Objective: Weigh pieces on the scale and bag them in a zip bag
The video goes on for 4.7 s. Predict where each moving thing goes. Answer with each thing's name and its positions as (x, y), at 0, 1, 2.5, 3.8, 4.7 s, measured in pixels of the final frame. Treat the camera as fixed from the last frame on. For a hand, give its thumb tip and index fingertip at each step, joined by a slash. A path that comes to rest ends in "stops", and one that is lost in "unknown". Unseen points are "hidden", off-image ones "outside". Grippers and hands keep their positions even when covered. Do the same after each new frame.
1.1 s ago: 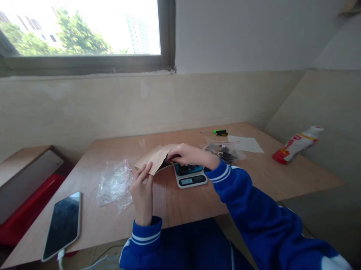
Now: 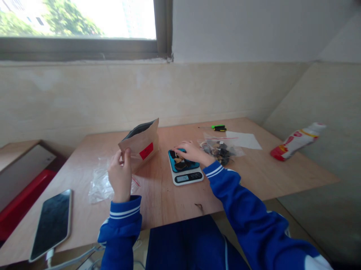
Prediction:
clear zip bag with red seal: hidden (130, 181) (168, 168) (164, 166) (159, 166)
small curved brown dried piece: (199, 206) (203, 201) (223, 180) hidden hidden
left hand: (129, 151)/(129, 151) (128, 166)/(119, 159) (166, 189)/(167, 194) (159, 169)/(158, 179) (152, 171)/(152, 179)
right hand: (175, 151)/(174, 151) (202, 206)/(200, 204) (174, 176)/(179, 182) (184, 150)/(181, 144) unknown

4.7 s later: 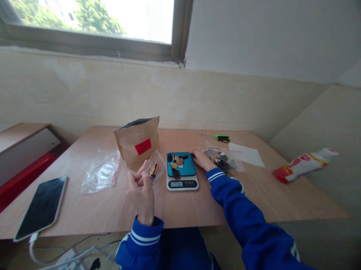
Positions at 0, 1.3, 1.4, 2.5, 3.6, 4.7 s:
bunch of dark and tan dried pieces: (177, 164) (178, 164) (178, 163) (162, 158) (153, 174) (155, 175)

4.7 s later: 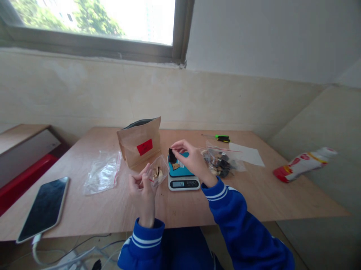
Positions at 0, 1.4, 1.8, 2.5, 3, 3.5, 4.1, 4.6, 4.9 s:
clear zip bag with red seal: (156, 173) (157, 176) (157, 178) (163, 197) (183, 191) (180, 197) (180, 196) (182, 198) (183, 196)
bunch of dark and tan dried pieces: (157, 175) (157, 180) (158, 182) (168, 198) (184, 195) (179, 203) (180, 203) (182, 206) (183, 203)
left hand: (146, 172)/(145, 181) (144, 175)/(141, 185) (146, 175)/(144, 183) (147, 178)/(143, 186) (164, 183)/(165, 178) (158, 181)/(160, 185) stops
right hand: (174, 152)/(172, 149) (175, 168)/(174, 162) (167, 164)/(165, 155) (182, 179)/(179, 168) (204, 174)/(201, 178) (202, 181)/(196, 182) (206, 178)/(197, 184) (211, 180)/(200, 186) (212, 179)/(200, 186)

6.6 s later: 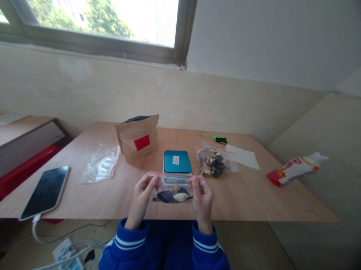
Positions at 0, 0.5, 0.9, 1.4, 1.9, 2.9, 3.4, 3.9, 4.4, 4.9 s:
clear zip bag with red seal: (174, 190) (171, 190) (171, 192) (170, 194) (170, 197) (171, 196) (170, 195) (169, 195) (166, 197) (164, 197)
bunch of dark and tan dried pieces: (173, 195) (170, 194) (169, 198) (169, 200) (168, 200) (170, 202) (170, 200) (168, 200) (164, 201) (163, 202)
left hand: (157, 177)/(160, 183) (156, 181)/(156, 180) (156, 178)/(155, 180) (157, 183)/(159, 180) (162, 184)/(162, 188) (169, 190)/(169, 191) (167, 187)/(167, 189) (161, 185)/(164, 188) (151, 185)/(154, 191) (139, 179)/(150, 192)
right hand: (194, 177)/(188, 183) (187, 180)/(183, 179) (186, 181)/(183, 184) (183, 184)/(181, 178) (180, 187)/(179, 189) (174, 189)/(174, 190) (170, 188)/(172, 189) (178, 184)/(174, 189) (182, 184)/(171, 191) (191, 182)/(173, 193)

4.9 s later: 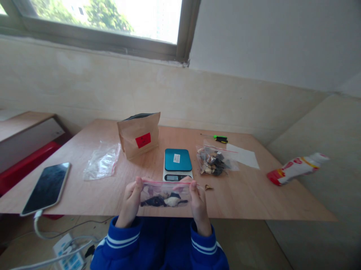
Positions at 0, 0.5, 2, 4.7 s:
brown paper pouch with red label: (139, 136) (139, 136) (139, 136) (145, 150)
clear zip bag with red seal: (165, 195) (164, 193) (212, 155) (212, 155)
bunch of dark and tan dried pieces: (164, 200) (164, 197) (212, 157) (212, 157)
left hand: (141, 177)/(152, 189) (130, 172)/(153, 184) (128, 167)/(142, 174) (146, 152)/(146, 154)
right hand: (193, 180)/(175, 191) (181, 188)/(181, 185) (208, 185)/(203, 186) unknown

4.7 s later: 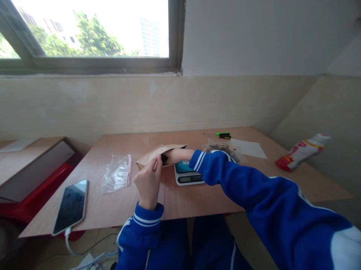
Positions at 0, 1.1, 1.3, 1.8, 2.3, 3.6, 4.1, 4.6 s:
brown paper pouch with red label: (158, 156) (159, 149) (160, 149) (158, 149) (156, 148) (156, 158) stops
left hand: (158, 158)/(159, 160) (146, 146)/(146, 148) (148, 146)/(148, 148) (144, 146)/(145, 148) (141, 145)/(141, 147) (162, 163)/(162, 163) (162, 162)/(162, 164) (158, 160)/(158, 163)

